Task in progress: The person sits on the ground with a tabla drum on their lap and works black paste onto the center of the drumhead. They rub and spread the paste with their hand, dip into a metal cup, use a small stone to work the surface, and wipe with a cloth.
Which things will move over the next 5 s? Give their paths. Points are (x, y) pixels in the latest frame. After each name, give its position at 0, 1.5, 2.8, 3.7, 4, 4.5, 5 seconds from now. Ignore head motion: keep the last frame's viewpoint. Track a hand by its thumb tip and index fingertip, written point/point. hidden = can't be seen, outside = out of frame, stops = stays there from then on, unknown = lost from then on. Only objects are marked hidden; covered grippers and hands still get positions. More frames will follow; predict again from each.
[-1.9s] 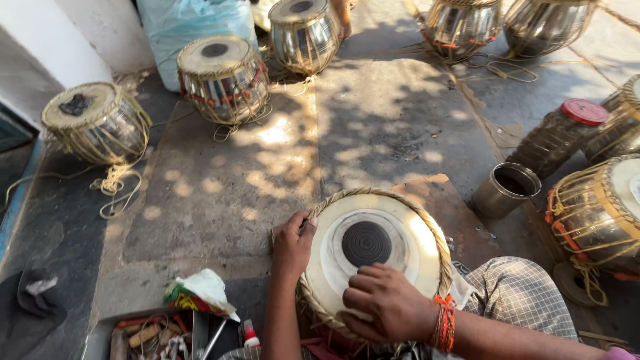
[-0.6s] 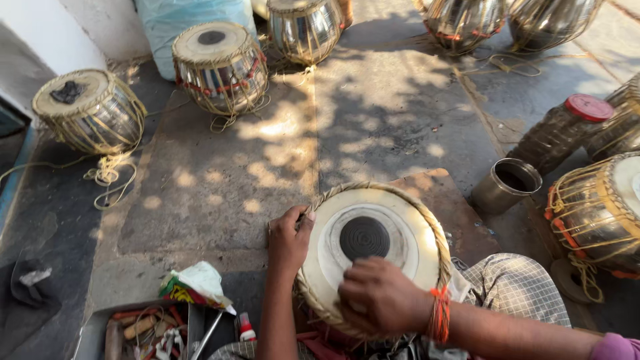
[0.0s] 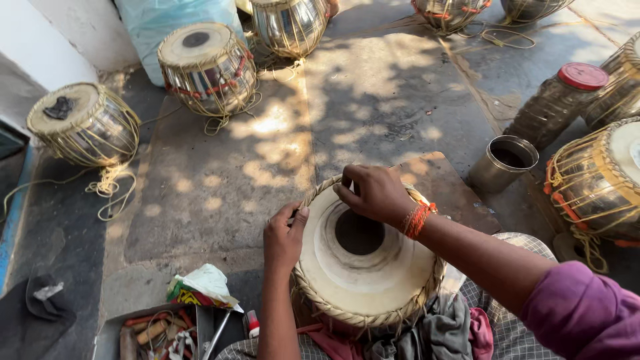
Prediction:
left hand: (307, 208)/(300, 204) (303, 209)/(298, 205) (294, 199)/(299, 204) (279, 195)/(301, 199) stops
right hand: (337, 198)/(351, 195) (335, 279)/(343, 268) (318, 311)/(331, 297) (306, 269)/(312, 257) (296, 247)/(304, 240) (300, 278)/(314, 264) (293, 229)/(300, 223)

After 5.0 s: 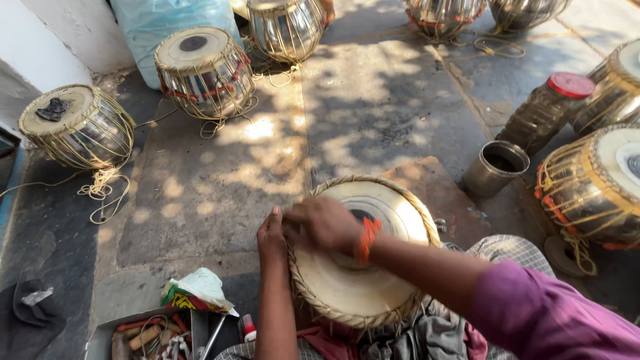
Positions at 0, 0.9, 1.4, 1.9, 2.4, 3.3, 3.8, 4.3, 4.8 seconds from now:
tabla drum with cream head and black center: (362, 252) (363, 251) (359, 253) (354, 255) (352, 259) (337, 272) (342, 266) (350, 255) (351, 249)
small smooth dark stone: hidden hidden hidden hidden (447, 183) (452, 208) stops
left hand: (274, 201)/(292, 205) (274, 201)/(292, 205) (272, 204)/(290, 208) (280, 202)/(289, 203) (280, 214)/(284, 220) (262, 236)/(267, 237) (276, 229)/(276, 229) (281, 227)/(274, 226) (290, 221)/(288, 206)
right hand: (289, 234)/(297, 228) (288, 207)/(301, 205) (290, 196)/(304, 198) (326, 255)/(331, 248) (438, 154)/(434, 163) (441, 198)/(448, 188) (465, 188)/(482, 176) (449, 208)/(451, 175) (373, 289)/(379, 234)

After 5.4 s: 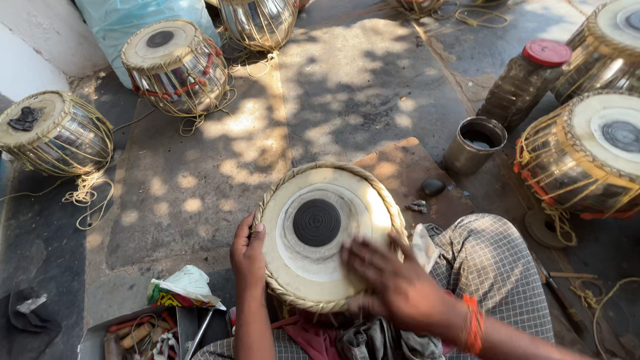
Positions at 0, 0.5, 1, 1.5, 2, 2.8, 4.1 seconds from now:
tabla drum with cream head and black center: (328, 238) (314, 245) (317, 254) (325, 259) (326, 243) (332, 237) (330, 251)
left hand: (261, 225)/(260, 212) (252, 253)/(247, 241) (246, 258)/(238, 236) (257, 271)/(247, 255) (271, 212)/(266, 194) (263, 225)/(256, 212) (268, 215)/(264, 199)
right hand: (352, 306)/(342, 252) (353, 291)/(351, 240) (445, 156)/(461, 139) (442, 152)/(464, 136) (357, 257)/(357, 207) (357, 290)/(353, 233) (439, 164)/(461, 145)

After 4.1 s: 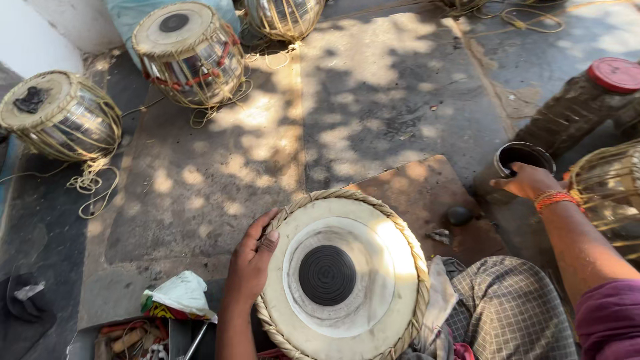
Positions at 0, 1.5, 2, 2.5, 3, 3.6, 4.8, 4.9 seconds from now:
right hand: (470, 186)/(496, 165) (383, 340)/(382, 272) (379, 331)/(372, 262) (375, 308)/(371, 246) (367, 299)/(367, 243) (376, 337)/(365, 287) (474, 199)/(485, 174) (458, 252)/(454, 211)

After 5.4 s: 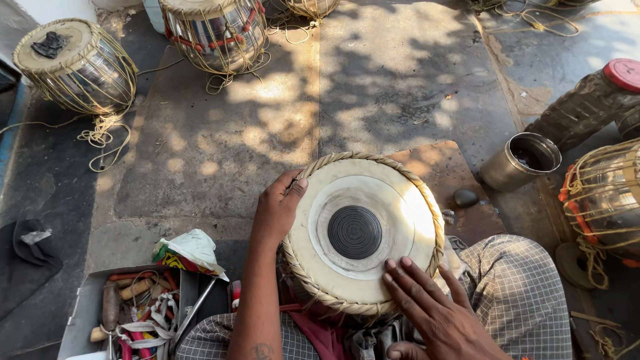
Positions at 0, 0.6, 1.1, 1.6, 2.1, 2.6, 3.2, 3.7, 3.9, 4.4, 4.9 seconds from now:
tabla drum with cream head and black center: (360, 237) (359, 238) (357, 242) (354, 243) (346, 239) (344, 241) (350, 242) (360, 239) (360, 239) stops
left hand: (304, 181)/(298, 171) (305, 183)/(300, 173) (303, 188)/(298, 179) (302, 189)/(299, 179) (286, 190)/(284, 182) (286, 186)/(281, 169) (290, 186)/(291, 170) (307, 188)/(307, 169) (311, 187)/(310, 164) (311, 192)/(311, 170) (308, 194)/(307, 172)
right hand: (389, 329)/(388, 255) (385, 267)/(380, 212) (387, 269)/(382, 211) (392, 274)/(391, 218) (379, 283)/(387, 226) (495, 172)/(512, 158) (482, 198)/(495, 161) (423, 303)/(427, 244) (412, 249)/(412, 200) (410, 284)/(406, 228) (402, 284)/(399, 226)

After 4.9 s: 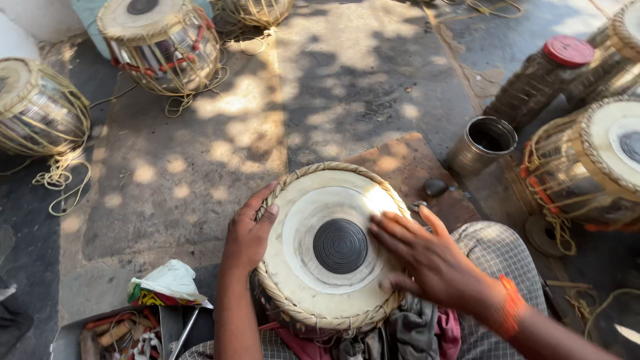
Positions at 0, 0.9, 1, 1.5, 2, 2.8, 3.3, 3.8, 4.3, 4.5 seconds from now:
left hand: (277, 207)/(274, 184) (268, 206)/(268, 187) (262, 212)/(261, 193) (271, 207)/(263, 183) (277, 214)/(267, 187) (282, 213)/(271, 185) (283, 214)/(270, 185) (284, 216)/(272, 188) (280, 213)/(271, 186) (281, 211)/(270, 183)
right hand: (381, 284)/(371, 226) (392, 307)/(377, 246) (421, 296)/(406, 241) (440, 161)/(472, 134) (407, 272)/(391, 212) (381, 250)/(357, 206) (374, 251)/(349, 207) (400, 306)/(379, 245) (393, 276)/(376, 228) (366, 235)/(343, 203)

